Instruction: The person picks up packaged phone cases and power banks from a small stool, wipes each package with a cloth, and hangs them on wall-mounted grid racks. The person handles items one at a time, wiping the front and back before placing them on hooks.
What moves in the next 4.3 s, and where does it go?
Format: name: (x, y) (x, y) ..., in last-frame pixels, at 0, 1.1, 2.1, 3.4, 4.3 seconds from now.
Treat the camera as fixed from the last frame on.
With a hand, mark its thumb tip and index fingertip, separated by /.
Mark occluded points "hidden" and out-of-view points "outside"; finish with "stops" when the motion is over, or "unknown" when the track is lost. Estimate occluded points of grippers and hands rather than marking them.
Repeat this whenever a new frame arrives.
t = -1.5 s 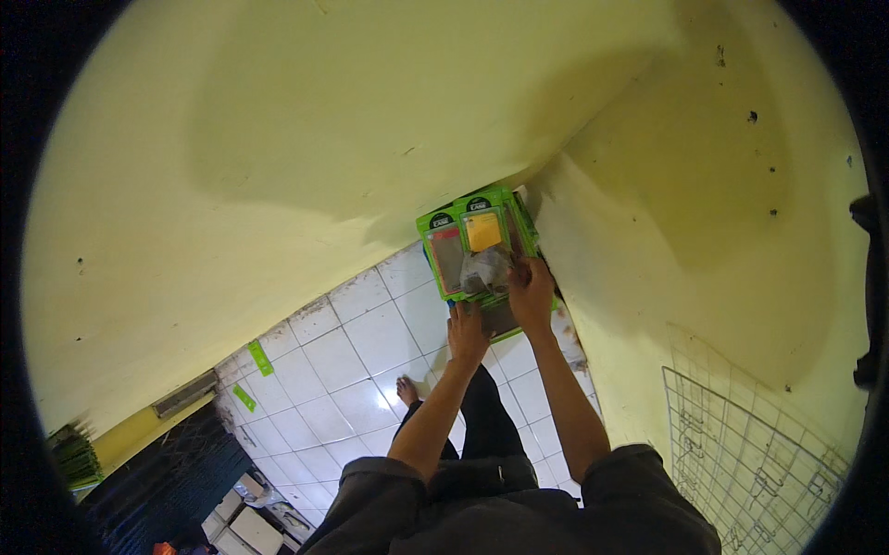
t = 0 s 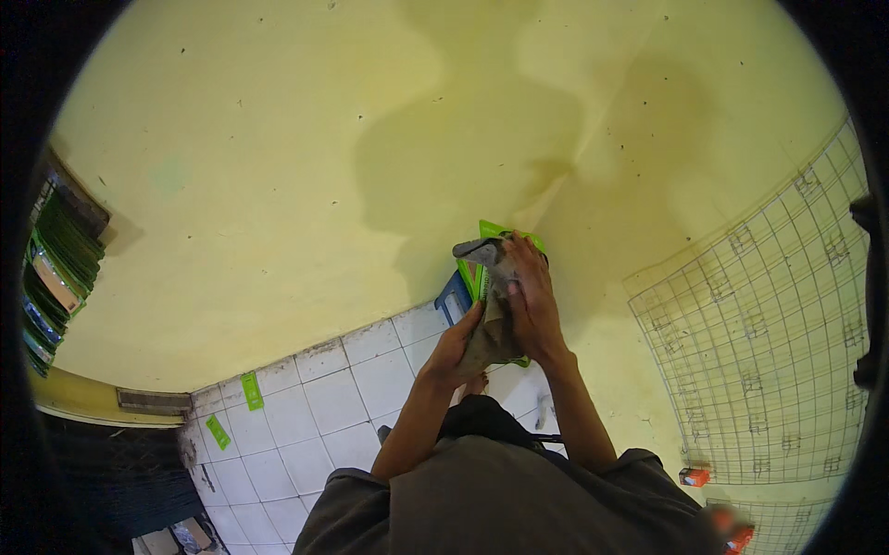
grey wiping cloth: (492, 298) (509, 250) (534, 328) (474, 388) (568, 262)
green-packaged smoky clear phone case: (486, 289) (494, 303) (464, 310) (435, 331) (506, 335)
left hand: (474, 304)/(503, 297) (475, 319)/(480, 290) (449, 301)/(435, 274) (396, 295)/(419, 266) (473, 297)/(491, 283)
right hand: (509, 285)/(511, 247) (532, 256)/(526, 229) (521, 347)/(526, 322) (489, 409)/(469, 378) (565, 275)/(562, 248)

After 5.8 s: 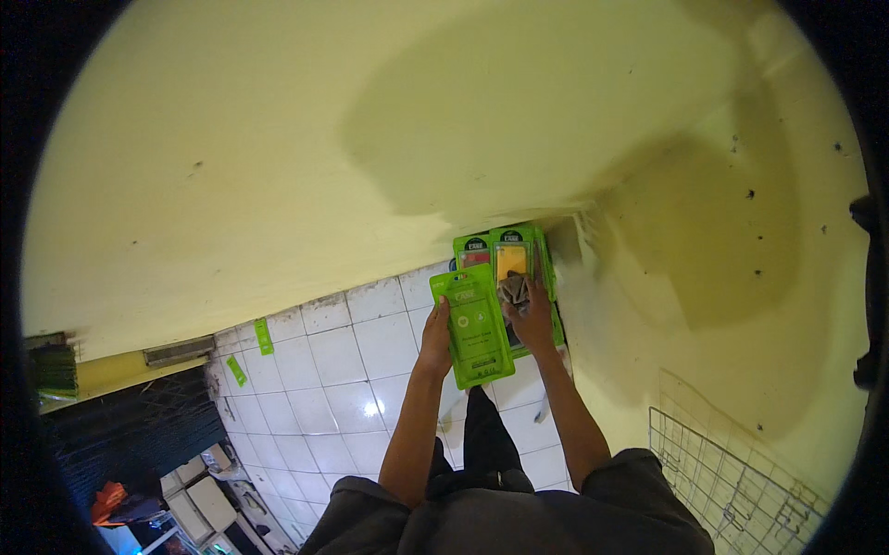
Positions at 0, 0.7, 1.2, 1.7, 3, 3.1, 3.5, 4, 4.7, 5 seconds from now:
grey wiping cloth: (515, 291) (498, 299) stops
green-packaged smoky clear phone case: (472, 326) (288, 554) outside outside (84, 459) (73, 450) hidden hidden hidden hidden
left hand: (442, 297)/(462, 295) (270, 495)/(280, 478) outside (186, 548)/(185, 537) (100, 445)/(93, 435) (86, 434)/(78, 424) unknown
right hand: (503, 306)/(524, 279) (329, 531)/(305, 528) outside (204, 552)/(198, 540) (102, 449)/(89, 435) (89, 436)/(77, 424) unknown

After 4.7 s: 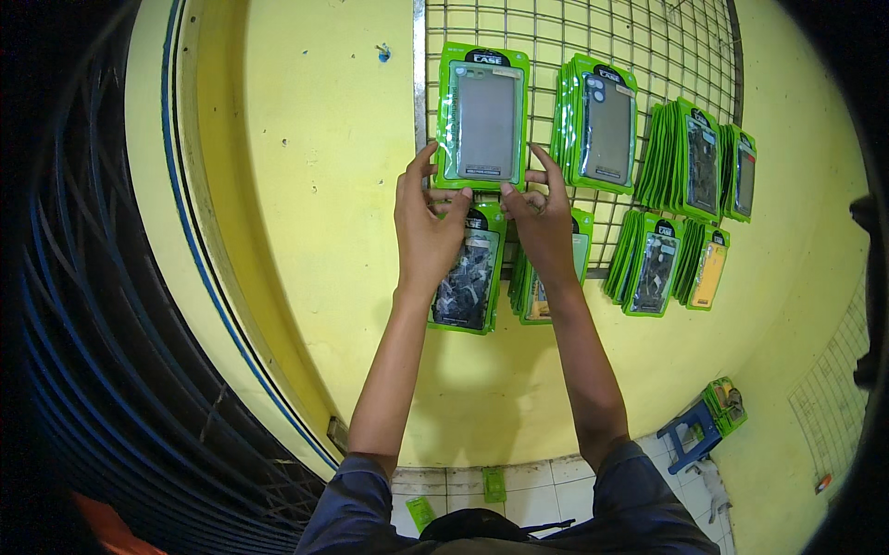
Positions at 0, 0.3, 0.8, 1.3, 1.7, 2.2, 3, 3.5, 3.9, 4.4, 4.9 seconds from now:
left hand: (467, 192)/(434, 145) (463, 195)/(429, 150) (475, 257)/(440, 213) (693, 463)/(694, 421) unknown
right hand: (504, 187)/(533, 149) (507, 188)/(540, 152) (539, 250)/(565, 211) (714, 491)/(739, 469) unknown

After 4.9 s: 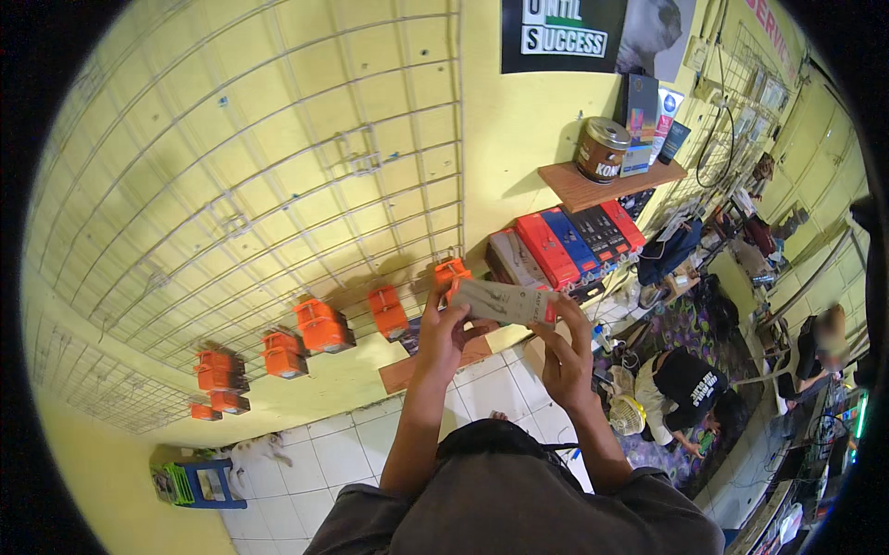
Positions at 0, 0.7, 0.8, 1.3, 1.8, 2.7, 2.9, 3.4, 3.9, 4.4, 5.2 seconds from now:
grey cable box: (503, 302) (420, 260) (413, 230) (403, 227) (383, 210) stops
red cable box: (546, 248) (546, 248) (546, 248) (546, 248) (546, 248) (536, 255) (545, 264) (499, 316) (454, 333) (385, 235) (372, 233)
left hand: (466, 305)/(459, 279) (405, 307)/(387, 283) (397, 281)/(384, 259) (394, 271)/(381, 250) (392, 277)/(361, 253) (482, 330)/(474, 303) (480, 324)/(467, 294) (503, 345)/(493, 287) (456, 350)/(439, 304) (394, 238)/(361, 217) (392, 255)/(341, 244)
right hand: (544, 336)/(542, 310) (422, 283)/(435, 242) (416, 252)/(430, 213) (408, 237)/(417, 201) (419, 254)/(426, 221) (539, 288)/(563, 271) (551, 286)/(587, 271) (506, 334)/(548, 281) (453, 337)/(487, 271) (392, 226)/(406, 180) (476, 269)/(484, 245)

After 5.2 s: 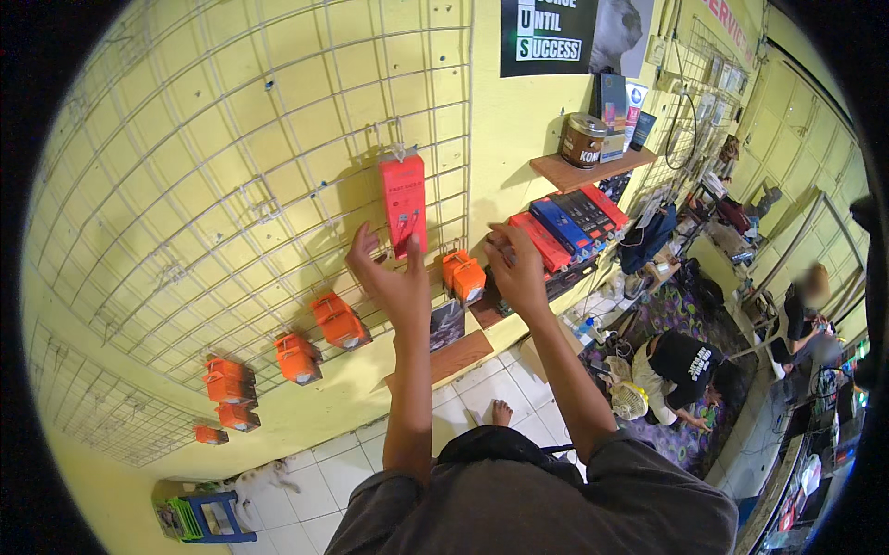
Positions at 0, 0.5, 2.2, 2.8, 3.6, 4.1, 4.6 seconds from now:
red cable box: (539, 241) (539, 240) (279, 294) (281, 268) (290, 250) stops
blue cable box: (560, 226) (560, 226) (560, 226) (560, 226) (560, 226) (558, 230) (560, 258)
left hand: (417, 235)/(369, 227) (507, 281)/(487, 256) (305, 300)/(281, 280) (296, 275)/(277, 261) (512, 286)/(505, 269) (548, 273)/(540, 256) (537, 277)/(513, 249)
right hand: (489, 247)/(494, 225) (537, 272)/(552, 256) (332, 296)/(327, 257) (317, 277)/(312, 239) (563, 260)/(579, 242) (557, 261)/(572, 244) (578, 279)/(607, 208)

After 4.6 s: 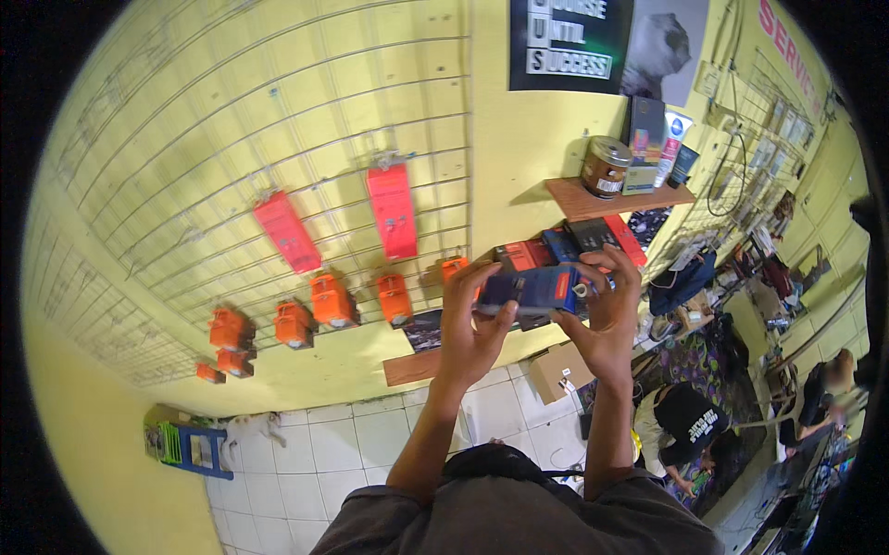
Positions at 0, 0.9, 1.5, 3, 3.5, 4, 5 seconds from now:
blue cable box: (529, 290) (206, 287) (218, 270) (217, 263) stops
blue cable box: (561, 244) (561, 244) (561, 244) (563, 262) (574, 273) (503, 297) (199, 289)
left hand: (511, 304)/(493, 270) (208, 309)/(202, 291) (221, 287)/(218, 272) (532, 293)/(531, 279) (567, 281)/(572, 246) (503, 299)/(490, 281) (203, 303)/(196, 280)
right hand: (550, 315)/(601, 246) (224, 305)/(224, 278) (232, 284)/(235, 260) (555, 292)/(578, 282) (582, 296)/(619, 262) (514, 301)/(532, 270) (214, 303)/(214, 270)

